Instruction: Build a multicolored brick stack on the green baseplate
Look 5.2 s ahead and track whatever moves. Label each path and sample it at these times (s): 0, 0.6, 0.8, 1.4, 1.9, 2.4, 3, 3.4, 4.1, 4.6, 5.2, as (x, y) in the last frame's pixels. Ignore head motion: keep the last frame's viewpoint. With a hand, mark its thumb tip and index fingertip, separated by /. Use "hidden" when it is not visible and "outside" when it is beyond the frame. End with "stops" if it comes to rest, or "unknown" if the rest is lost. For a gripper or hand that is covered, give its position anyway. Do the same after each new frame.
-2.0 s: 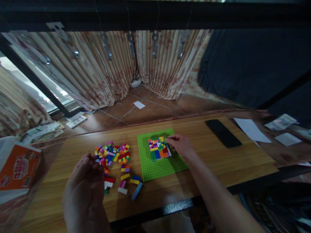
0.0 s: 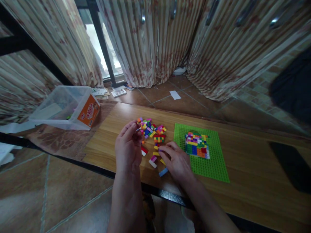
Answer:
small purple brick: hidden hidden hidden (158, 146) (221, 146) (209, 143) (208, 142) (206, 141) hidden hidden hidden
left hand: (137, 124)/(136, 123) (137, 124)/(137, 123) (137, 125)/(136, 123) (138, 124)/(138, 122) (151, 123)/(150, 123) (161, 125)/(159, 123) (159, 125)/(158, 123) (158, 125)/(157, 123) (160, 127)/(158, 125) (151, 125)/(148, 124) (133, 123)/(133, 123)
right hand: (161, 152)/(157, 151) (160, 148)/(158, 144) (156, 147)/(156, 146) (156, 148)/(157, 148) (220, 147)/(219, 147) (210, 145)/(207, 145) (209, 144)/(208, 143) (207, 141)/(207, 142) (216, 138)/(211, 142) (220, 137)/(215, 141) (168, 153)/(163, 147)

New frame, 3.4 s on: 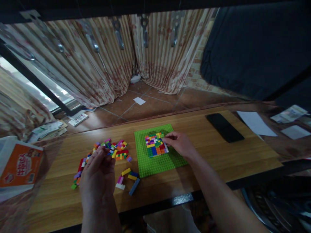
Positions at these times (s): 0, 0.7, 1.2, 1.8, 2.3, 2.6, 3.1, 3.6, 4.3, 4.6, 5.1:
small pink brick: hidden hidden hidden hidden hidden (109, 153) (114, 167) (112, 161) (110, 161) (111, 163) (150, 145)
small light blue brick: hidden hidden hidden hidden hidden hidden hidden (113, 167) (99, 166) (103, 168) (98, 161)
left hand: (104, 150)/(103, 148) (107, 151)/(105, 149) (93, 156)/(92, 155) (69, 164)/(72, 163) (31, 183)/(41, 179) (27, 185)/(36, 181) (31, 183)/(39, 179) (39, 175)/(50, 170) (94, 169)/(99, 164) (100, 167)/(106, 166) (98, 159)/(103, 160)
right hand: (162, 140)/(164, 139) (165, 135)/(166, 139) (165, 134)/(165, 137) (130, 170)/(125, 166) (124, 172)/(120, 171) (108, 156)/(108, 154) (115, 168)/(114, 168) (111, 167)/(111, 156) (109, 165)/(108, 162) (110, 164)/(110, 167) (151, 145)/(150, 144)

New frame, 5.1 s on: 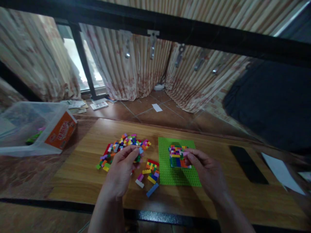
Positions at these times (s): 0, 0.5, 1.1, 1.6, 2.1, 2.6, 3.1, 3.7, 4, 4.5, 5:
small pink brick: (185, 154) (192, 159) (189, 156) hidden hidden hidden hidden hidden hidden hidden hidden
small light blue brick: (141, 151) (150, 151) (154, 151) (154, 152) (154, 151) (158, 153) (169, 157) (181, 158) stops
small green brick: (138, 159) (145, 161) (148, 162) (149, 162) (148, 163) (152, 164) (166, 166) (178, 164) stops
left hand: (144, 150)/(142, 151) (153, 151)/(147, 151) (157, 151)/(151, 151) (157, 151)/(153, 153) (157, 151)/(153, 152) (160, 152)/(157, 155) (172, 156)/(168, 156) (181, 163)/(180, 156) (179, 159)/(176, 150) stops
right hand: (188, 154)/(183, 153) (193, 158)/(190, 158) (190, 156)/(191, 157) (192, 151)/(191, 155) (189, 152)/(188, 155) (188, 153)/(188, 155) (192, 155)/(187, 156) (182, 159)/(180, 158) stops

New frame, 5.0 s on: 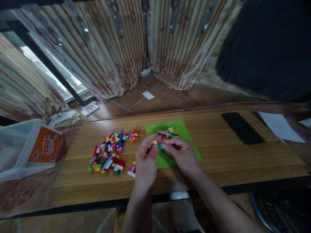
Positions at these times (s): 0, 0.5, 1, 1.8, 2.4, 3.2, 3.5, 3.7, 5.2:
small light blue brick: (162, 144) (156, 144) (184, 136) (177, 138) (178, 138) (181, 137) (178, 139) (177, 139) hidden
left hand: (159, 145)/(158, 137) (155, 146)/(154, 139) (155, 144)/(153, 140) (164, 148)/(164, 145) (165, 148)/(165, 145) (165, 148)/(166, 146) (165, 149)/(166, 146) (165, 149)/(166, 146) (162, 147)/(163, 140)
right hand: (162, 145)/(161, 144) (158, 148)/(156, 146) (183, 139)/(181, 134) (180, 139)/(175, 138) (179, 140)/(176, 138) (182, 140)/(180, 137) (176, 142)/(175, 137) (179, 140)/(175, 138) (187, 133)/(183, 130)

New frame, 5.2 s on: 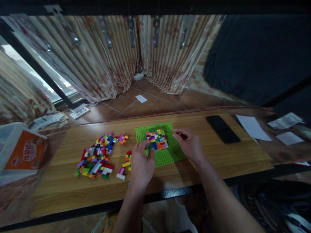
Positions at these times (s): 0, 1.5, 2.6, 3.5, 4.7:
small light blue brick: hidden (169, 133) (169, 137) (163, 139) hidden
left hand: (151, 148)/(151, 142) (158, 142)/(157, 133) (158, 142)/(157, 132) (160, 139)/(156, 132) (93, 137)/(92, 137)
right hand: (173, 134)/(171, 132) (171, 134)/(169, 135) (171, 137)/(168, 136) (166, 139)/(164, 140) (160, 141)/(158, 141)

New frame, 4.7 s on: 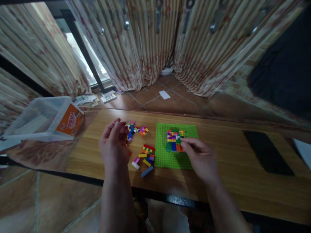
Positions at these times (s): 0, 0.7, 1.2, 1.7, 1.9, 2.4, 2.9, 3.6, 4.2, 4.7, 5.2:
left hand: (122, 122)/(121, 122) (81, 132)/(82, 132) (66, 137)/(67, 137) (64, 138)/(65, 137) (65, 137)/(65, 137) (66, 138)/(65, 137) (66, 136)/(67, 136) (63, 138)/(64, 138) (62, 138)/(63, 138) (58, 141)/(58, 142) (59, 141)/(58, 141)
right hand: (183, 143)/(181, 142) (154, 159)/(150, 160) (144, 154)/(144, 154) (129, 142)/(131, 142) (128, 142)/(129, 141) (129, 140)/(127, 139) (132, 144)/(130, 144) (132, 147)/(130, 146) (115, 150)/(112, 149) (111, 150)/(108, 146) (118, 146)/(117, 147)

